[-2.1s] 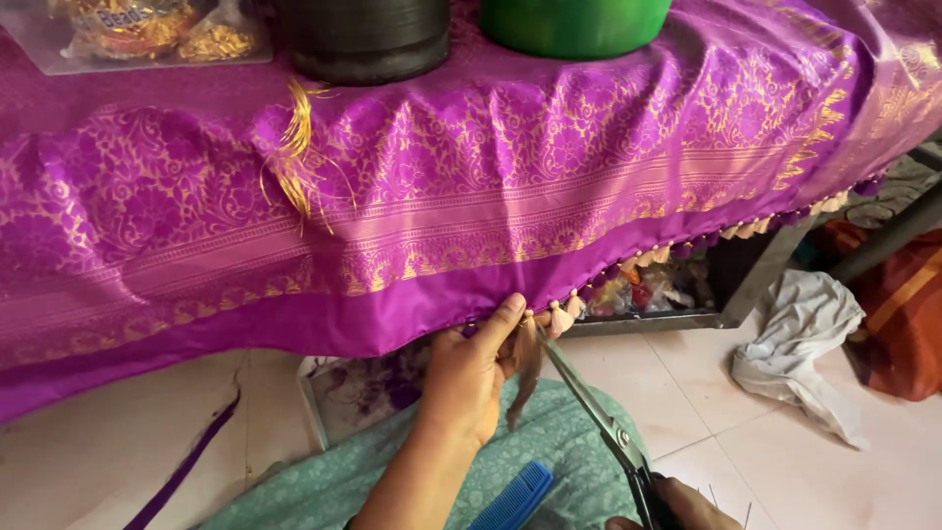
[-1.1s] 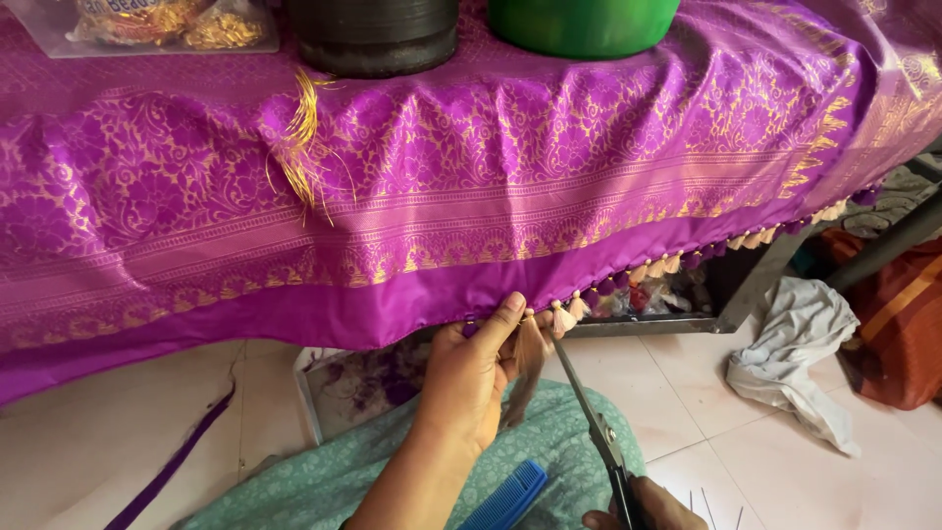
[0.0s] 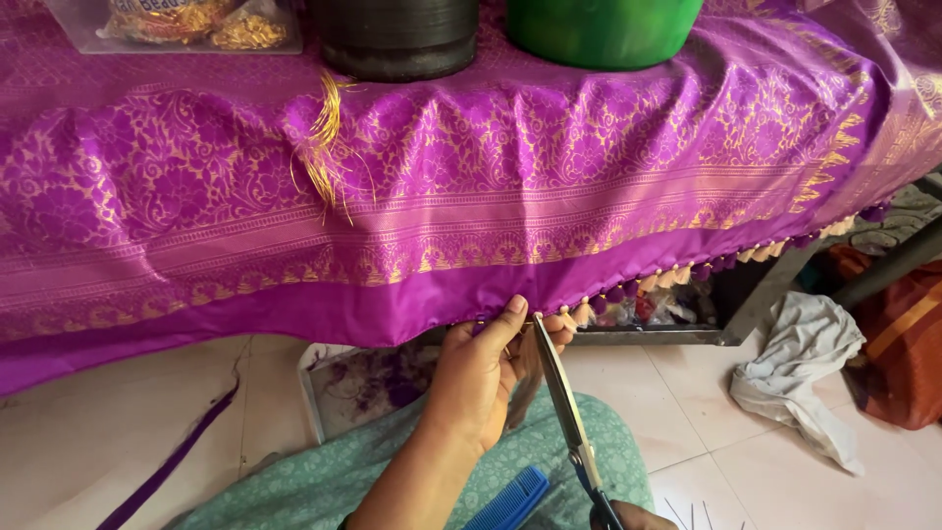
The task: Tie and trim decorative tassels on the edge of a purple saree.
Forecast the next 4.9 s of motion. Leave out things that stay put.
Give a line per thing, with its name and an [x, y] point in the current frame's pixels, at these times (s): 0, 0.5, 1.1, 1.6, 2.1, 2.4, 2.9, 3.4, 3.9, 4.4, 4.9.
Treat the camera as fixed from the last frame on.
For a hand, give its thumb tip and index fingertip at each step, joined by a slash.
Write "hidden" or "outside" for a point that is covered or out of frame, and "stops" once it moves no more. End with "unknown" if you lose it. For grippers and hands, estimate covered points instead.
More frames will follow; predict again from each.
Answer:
black-handled scissors: [583, 459] [636, 453] [689, 443] [705, 413] [633, 349] [615, 339] [633, 384] outside hidden hidden hidden
beige silk thread bundle: [524, 383] [509, 385] [509, 322] [506, 324] [502, 326] [504, 339] [484, 379] [426, 488] [418, 444] [565, 347] [574, 343]
purple saree with gold pattern: [489, 191] [484, 187] [480, 179] [474, 188] [458, 185] [456, 183] [425, 192] [425, 192] [425, 192] [454, 186] [468, 187]
left hand: [516, 299]/[548, 318] [527, 300]/[531, 311] [545, 329]/[533, 312] [522, 305]/[519, 305] [504, 333]/[520, 334] [506, 337]/[524, 348] [491, 351]/[506, 346] outside [355, 469]/[374, 460] [474, 282]/[493, 281] [505, 292]/[513, 280]
right hand: [603, 519]/[599, 521] [673, 524]/[669, 523] [710, 525]/[710, 515] [731, 503]/[749, 452] [679, 431]/[696, 378] [654, 419]/[668, 356] [693, 452]/[695, 419] outside [474, 412]/[464, 404] [573, 356]/[573, 341] [538, 378]/[530, 363]

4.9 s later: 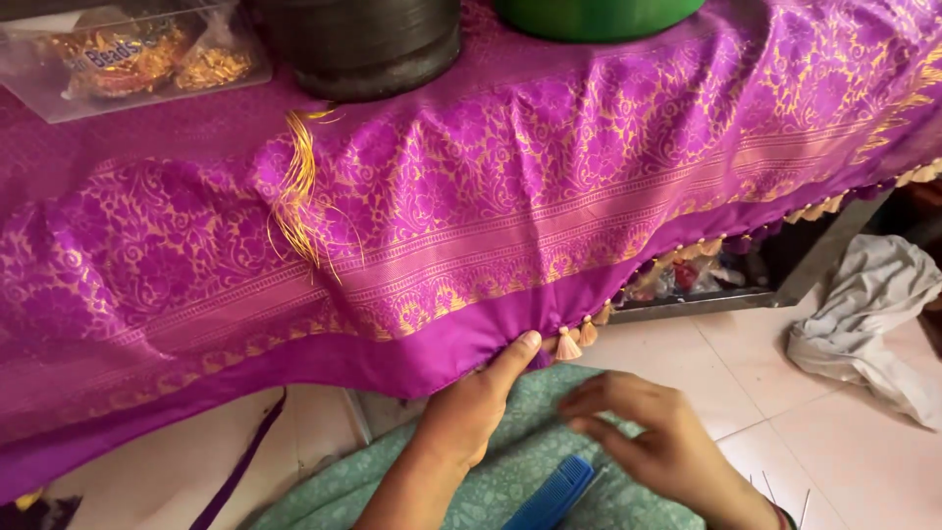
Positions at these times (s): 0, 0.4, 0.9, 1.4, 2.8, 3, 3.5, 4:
beige silk thread bundle: [620, 384] [630, 386] [646, 389] [535, 427] [504, 434] [490, 431] hidden hidden
purple saree with gold pattern: [478, 206] [483, 204] [483, 204] [448, 228] [427, 226] [419, 226] [404, 222] [397, 220]
left hand: [532, 338]/[541, 318] [564, 447]/[555, 372] [443, 449]/[446, 418] [442, 387]/[472, 372] [457, 412]/[466, 404] [444, 403]/[452, 389] [461, 401]/[474, 410] [432, 386]/[458, 399]
right hand: [582, 430]/[571, 414] [563, 455]/[557, 436] [837, 314]/[809, 299] [531, 385]/[525, 374] [504, 411]/[489, 404] [492, 411]/[482, 406] [545, 376]/[550, 365] [460, 397]/[468, 394]

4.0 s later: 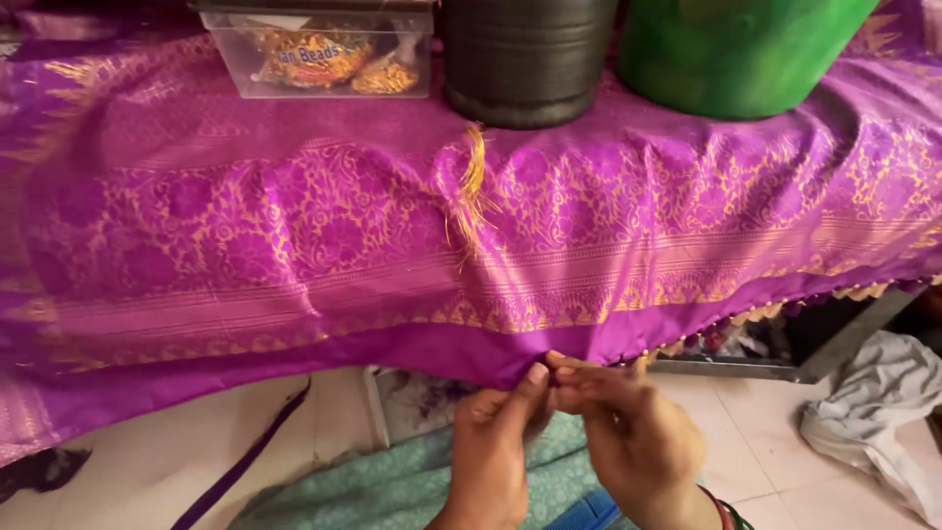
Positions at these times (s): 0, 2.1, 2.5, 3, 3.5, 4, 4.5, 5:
blue plastic comb: [586, 512] [586, 512] [586, 512] [586, 512] outside [573, 504] [626, 389] [622, 419]
beige silk thread bundle: hidden [537, 464] [525, 408] [552, 411] [533, 398] [516, 429] [525, 435] [522, 413]
purple saree with gold pattern: [508, 236] [495, 245] [489, 240] [502, 243] [491, 242] [493, 238] stops
left hand: [537, 376]/[557, 392] [543, 397]/[560, 406] [524, 406]/[527, 402] [538, 380]/[543, 374] [530, 369]/[530, 394] [531, 370]/[545, 374] [527, 372]/[536, 369] [526, 369]/[536, 369]
right hand: [575, 384]/[588, 380] outside [547, 365]/[531, 383] [559, 437]/[547, 440] outside outside/[573, 504] [616, 432]/[580, 418] [611, 423]/[585, 415]

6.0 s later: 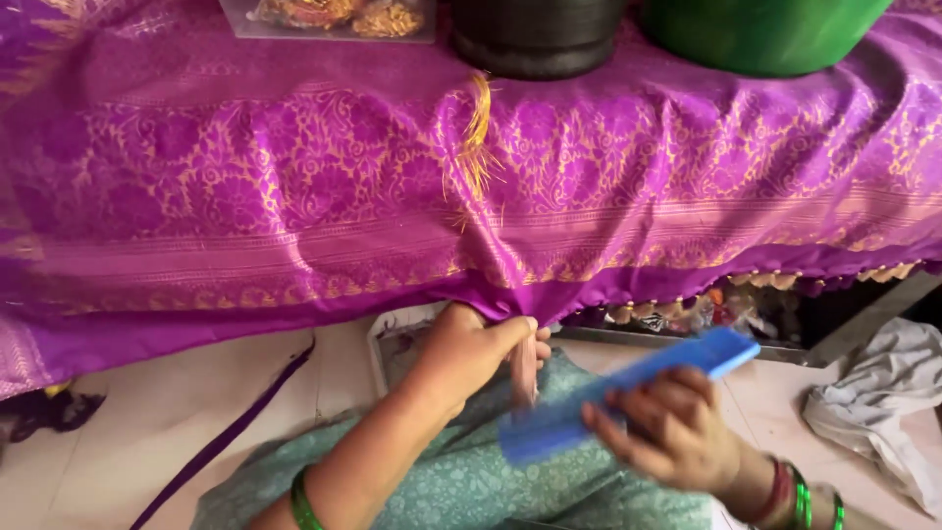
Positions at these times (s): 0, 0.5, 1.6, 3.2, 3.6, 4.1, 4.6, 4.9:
blue plastic comb: [627, 396] [492, 470] stops
beige silk thread bundle: [524, 371] [531, 353] [530, 393] [526, 361] [524, 368] [520, 376] [516, 385] hidden
single gold thread strand: hidden hidden hidden hidden hidden [556, 372] [538, 344] [541, 345]
purple saree with gold pattern: [500, 184] [494, 192] [503, 200] [504, 204] [509, 196] [505, 204] [499, 184] [495, 174]
left hand: [529, 325]/[539, 324] [535, 367]/[539, 363] [545, 341]/[553, 341] [534, 338]/[540, 349] [548, 337]/[552, 341] [538, 336]/[547, 340] [523, 327]/[537, 331] [531, 332]/[546, 339]
right hand: [608, 424]/[580, 406] [565, 333]/[549, 327] [650, 402]/[658, 376] unknown

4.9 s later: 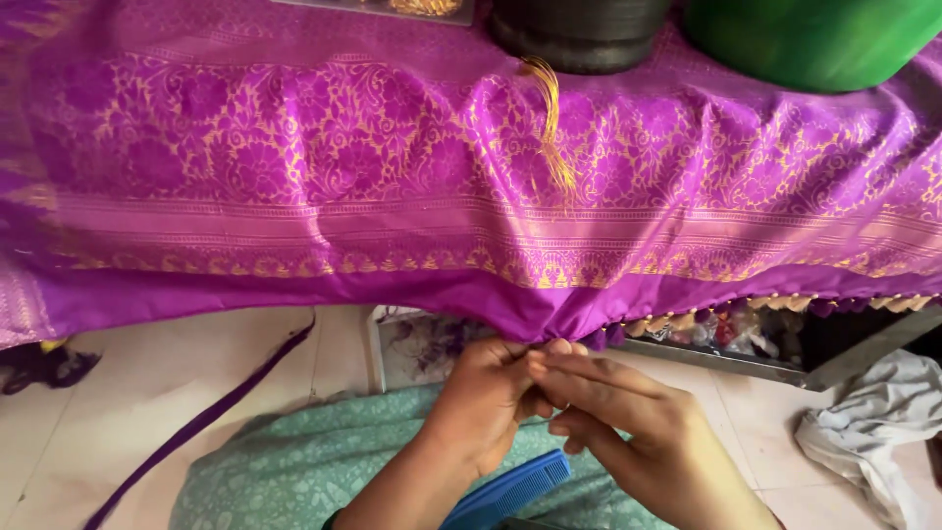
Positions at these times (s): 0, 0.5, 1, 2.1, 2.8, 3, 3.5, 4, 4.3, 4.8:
single gold thread strand: [560, 365] [564, 368] [571, 366] [520, 336] [512, 338] [517, 322] [524, 339] [493, 341] [502, 339] [531, 346]
purple saree with gold pattern: [530, 184] [521, 189] [524, 176] [523, 193] [510, 184] [530, 190] [495, 182] [495, 190] [506, 196] [515, 192]
left hand: [551, 351]/[566, 359] [545, 343]/[564, 350] [551, 341]/[552, 350] [531, 339]/[527, 333] [528, 344]/[520, 338] [521, 349]/[525, 331] [509, 347]/[516, 341] [504, 345]/[499, 341] [507, 349]/[505, 331] [528, 358]/[518, 352]
right hand: [577, 429]/[545, 370] [587, 448]/[590, 399] [606, 391]/[598, 379] [538, 322]/[533, 299] [542, 340]/[514, 326] [533, 310]/[520, 304] [551, 346]/[539, 333] [516, 334]/[493, 320] [522, 318]/[500, 297] [551, 344]/[543, 345]

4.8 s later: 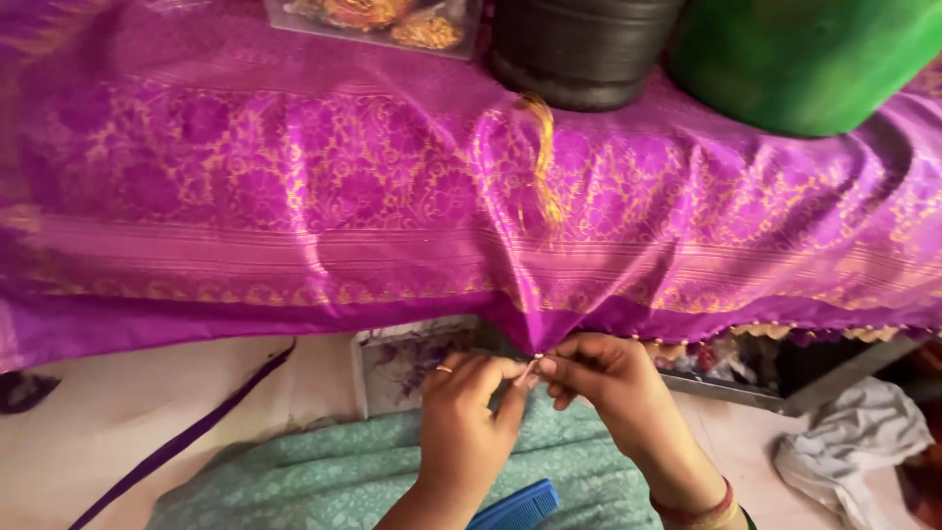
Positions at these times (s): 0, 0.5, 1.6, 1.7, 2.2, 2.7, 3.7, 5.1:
beige silk thread bundle: hidden [527, 403] hidden hidden hidden hidden [549, 415] [550, 412]
single gold thread strand: [531, 365] [540, 360] [559, 375] [565, 378] [554, 383] [552, 381] [565, 385] [561, 381]
left hand: [529, 377]/[520, 371] [534, 369]/[524, 362] [555, 390]/[550, 384] [550, 388]/[546, 383] [544, 386]/[540, 382] [547, 416]/[545, 404] [541, 399]/[548, 367] [538, 387]/[542, 368]
right hand: [550, 363]/[542, 364] [553, 369]/[549, 365] [580, 377]/[576, 355] [575, 386]/[571, 357] [569, 392]/[564, 373] [577, 369]/[583, 359] [581, 405]/[584, 394] [580, 394]/[581, 385]

